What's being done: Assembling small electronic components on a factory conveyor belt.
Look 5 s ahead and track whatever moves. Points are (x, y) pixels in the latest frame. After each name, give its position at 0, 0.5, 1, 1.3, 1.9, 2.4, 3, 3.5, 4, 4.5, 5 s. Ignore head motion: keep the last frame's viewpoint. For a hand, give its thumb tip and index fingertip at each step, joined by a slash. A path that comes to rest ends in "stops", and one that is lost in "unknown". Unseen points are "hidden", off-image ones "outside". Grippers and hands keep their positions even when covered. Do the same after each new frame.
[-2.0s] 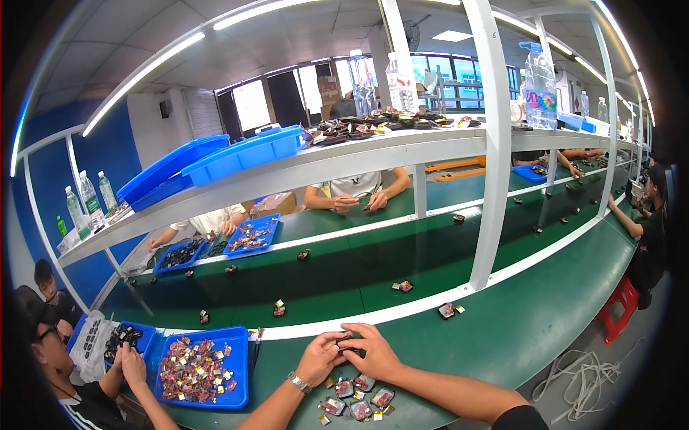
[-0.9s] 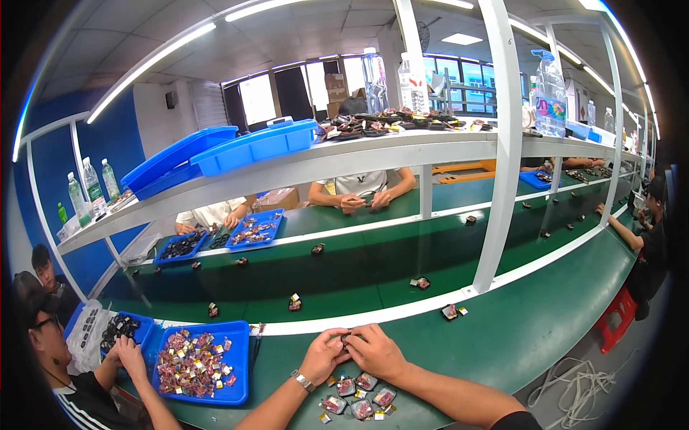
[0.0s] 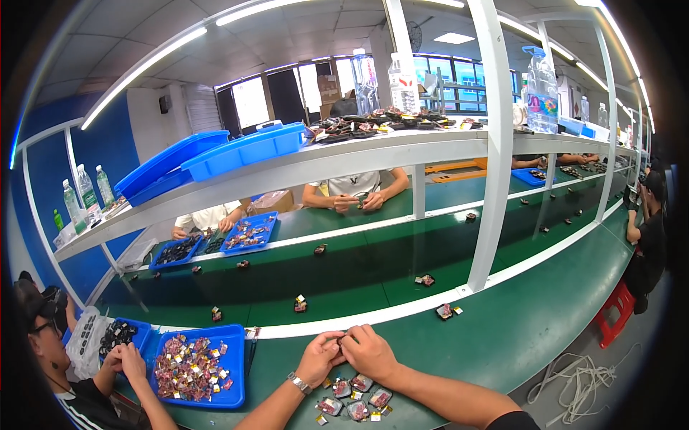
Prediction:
small black module with red circuit board: (341, 342) (349, 309) (368, 295) stops
small black module with red circuit board: (426, 281) (426, 281) (432, 278) (382, 305) (306, 355) (312, 353) (326, 348) (333, 347) (342, 344) (340, 344) (336, 343)
left hand: (337, 345)/(342, 335) (331, 337)/(331, 321) (338, 342)/(343, 332) (336, 338)/(345, 332) (333, 340)/(340, 330) (334, 339)/(340, 331) (339, 346)/(344, 333) (335, 343)/(341, 334) (334, 343)/(338, 335) (334, 343)/(339, 335) (331, 342)/(333, 334)
right hand: (347, 348)/(348, 343) (354, 313)/(355, 302) (434, 278)/(446, 264) (398, 310)/(390, 284) (343, 347)/(343, 339) (347, 349)/(339, 339) (351, 350)/(348, 346) (348, 349)/(345, 345) (343, 349)/(341, 344) stops

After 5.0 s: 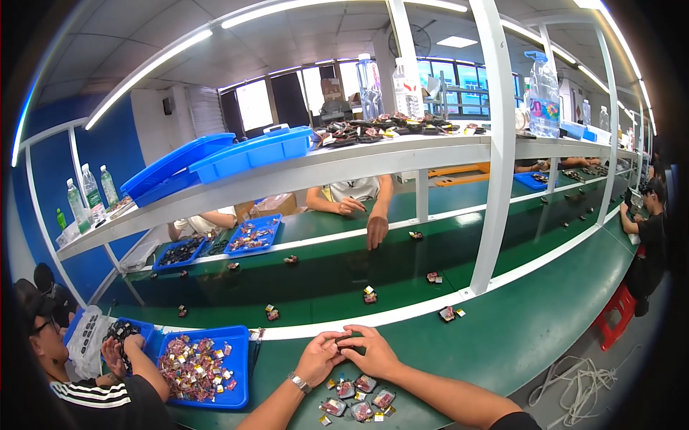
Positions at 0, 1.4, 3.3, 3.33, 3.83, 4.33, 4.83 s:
small black module with red circuit board: (343, 344) (339, 340) (367, 295) stops
small black module with red circuit board: (369, 296) (369, 296) (405, 280) (407, 281) (362, 325) (334, 345) (337, 347)
right hand: (345, 352)/(341, 345) (346, 345)/(347, 339) (396, 287)/(406, 277) (400, 288)/(412, 277) (370, 336)/(365, 308) (350, 347)/(349, 337) (355, 349)/(354, 344)

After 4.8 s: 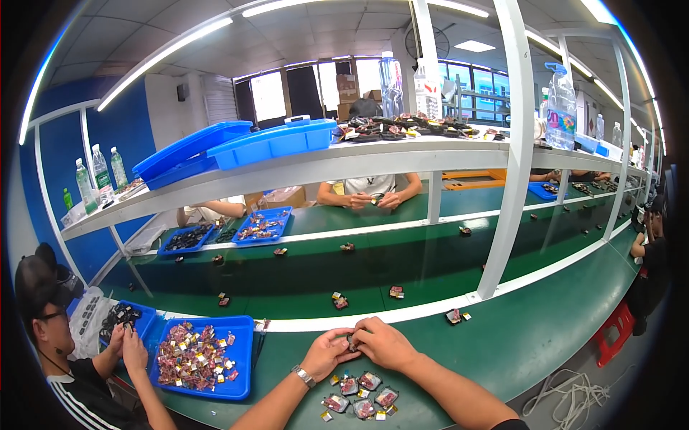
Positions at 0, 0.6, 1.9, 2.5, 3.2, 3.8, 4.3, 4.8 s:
small black module with red circuit board: (352, 342) (355, 340) (363, 338) (363, 337) (356, 335) (370, 337) (372, 337) (366, 331)
right hand: (361, 345)/(360, 340) (363, 347)/(360, 343) (352, 348)/(349, 342) (348, 347)/(345, 340) (355, 343)/(355, 336) (354, 343)/(356, 337) (358, 339)/(358, 333) (356, 334)/(357, 328)

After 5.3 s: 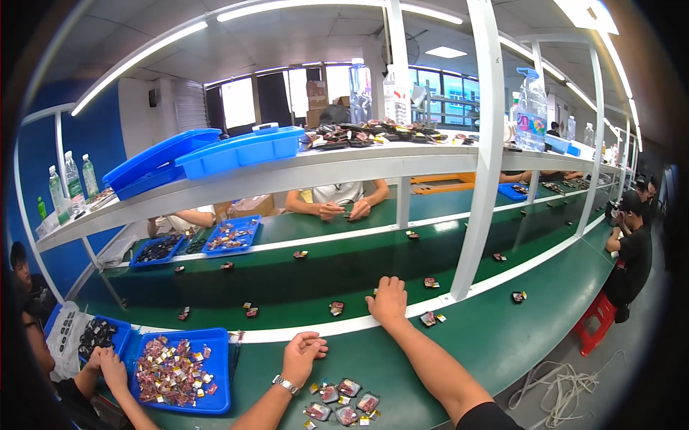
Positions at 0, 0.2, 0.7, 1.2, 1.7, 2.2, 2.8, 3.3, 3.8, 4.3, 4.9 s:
small black module with red circuit board: (383, 296) (385, 295) (329, 362) (327, 352) (334, 350) (340, 352) (337, 348) (336, 349) (333, 347) (331, 347) (335, 353)
left hand: (318, 344)/(317, 336) (320, 342)/(321, 336) (323, 347)/(332, 340) (321, 346)/(326, 339) (328, 354)/(330, 341) (326, 353)/(329, 342) stops
right hand: (367, 298)/(378, 287) (378, 303)/(391, 289) (341, 356)/(330, 337) (335, 349)/(333, 344) (338, 354)/(336, 350) (336, 356)/(335, 352) (329, 357)/(327, 350) (332, 356)/(327, 350) (332, 352)/(328, 344) stops

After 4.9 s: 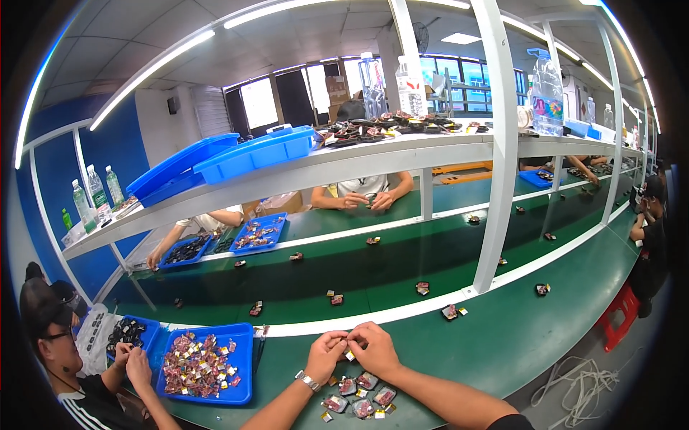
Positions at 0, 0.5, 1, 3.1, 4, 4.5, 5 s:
small black module with red circuit board: (351, 346) (373, 305) (341, 333) (426, 279) stops
small black module with red circuit board: (336, 299) (336, 299) (336, 299) (393, 336) (321, 333) (333, 327) (342, 326)
left hand: (344, 343)/(345, 336) (324, 335)/(325, 326) (338, 336)/(342, 329) (310, 344)/(316, 341) (341, 339)/(348, 329) stops
right hand: (350, 342)/(351, 337) (373, 300)/(376, 296) (350, 328)/(350, 323) (357, 344)/(353, 319) (354, 347)/(350, 339) stops

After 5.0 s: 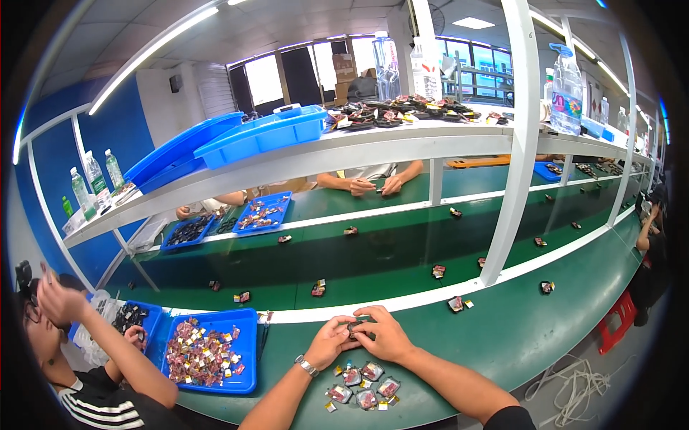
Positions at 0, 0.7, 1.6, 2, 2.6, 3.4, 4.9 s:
right hand: (357, 337)/(355, 330) (355, 335)/(352, 328) (355, 334)/(350, 328) (354, 335)/(348, 328) (355, 330)/(355, 323) (353, 331)/(353, 321) (407, 267)/(421, 263)

